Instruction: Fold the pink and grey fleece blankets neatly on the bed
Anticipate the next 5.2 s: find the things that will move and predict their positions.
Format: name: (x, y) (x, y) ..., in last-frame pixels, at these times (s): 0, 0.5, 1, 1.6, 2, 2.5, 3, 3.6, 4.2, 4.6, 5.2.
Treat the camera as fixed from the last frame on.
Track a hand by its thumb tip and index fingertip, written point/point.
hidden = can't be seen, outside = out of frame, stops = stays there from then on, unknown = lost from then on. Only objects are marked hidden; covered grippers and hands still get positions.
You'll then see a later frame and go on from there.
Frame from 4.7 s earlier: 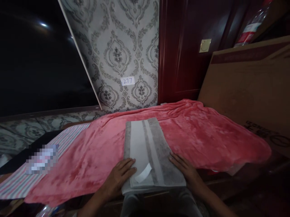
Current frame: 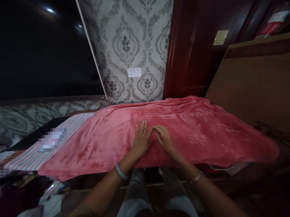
left hand: (151, 139)/(153, 128) (142, 136)/(143, 127) (142, 136)/(143, 125) (144, 137)/(145, 125) (145, 136)/(144, 124) (134, 134)/(137, 130) (123, 141)/(122, 132) (123, 143)/(121, 134) (117, 166)/(121, 149) (108, 157)/(113, 152) unknown
right hand: (156, 133)/(150, 129) (146, 135)/(140, 129) (148, 136)/(142, 128) (149, 139)/(142, 133) (152, 138)/(145, 135) (162, 133)/(157, 131) (169, 138)/(168, 131) (170, 138)/(169, 131) (182, 156)/(179, 142) (194, 153)/(186, 147) (193, 141)/(190, 141)

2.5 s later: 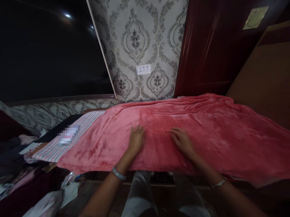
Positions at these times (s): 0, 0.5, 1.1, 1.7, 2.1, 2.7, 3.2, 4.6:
pink fleece blanket: (159, 134) (159, 134) (159, 134) (159, 134) (163, 134) (163, 130) (158, 134) (163, 128)
left hand: (143, 134)/(146, 130) (132, 140)/(131, 131) (131, 142)/(129, 133) (125, 164)/(130, 148) (117, 155)/(122, 150) unknown
right hand: (173, 134)/(168, 132) (181, 140)/(180, 132) (183, 140)/(181, 132) (196, 161)/(193, 146) (212, 160)/(202, 153) (212, 147)/(208, 146) (196, 164)/(183, 150) (175, 161)/(170, 145)

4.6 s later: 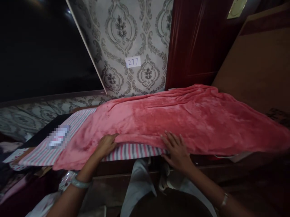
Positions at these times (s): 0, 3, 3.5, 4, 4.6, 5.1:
pink fleece blanket: (154, 121) (147, 132) (140, 122) (135, 123) (135, 115) (137, 124)
plain grey fleece blanket: (168, 95) (168, 95) (168, 95) (168, 95) (168, 95) (142, 104)
left hand: (116, 142)/(120, 136) (122, 135)/(122, 126) (110, 110)/(113, 110) (109, 108)/(107, 109) (99, 101)/(98, 103) unknown
right hand: (167, 150)/(161, 136) (162, 124)/(159, 118) unknown

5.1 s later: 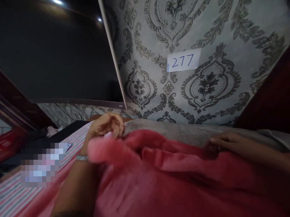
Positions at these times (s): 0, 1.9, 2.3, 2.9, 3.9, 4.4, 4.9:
pink fleece blanket: (168, 178) (235, 193) (239, 197) (166, 133) (219, 187) (223, 189) (221, 187)
plain grey fleece blanket: (181, 133) (169, 176) stops

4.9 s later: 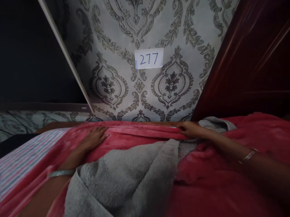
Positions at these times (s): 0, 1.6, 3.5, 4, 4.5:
pink fleece blanket: (188, 172) (138, 135) (201, 171) (206, 176) (213, 182)
right hand: (180, 129)/(179, 131) (178, 122)/(177, 123) (228, 122)/(227, 120) unknown

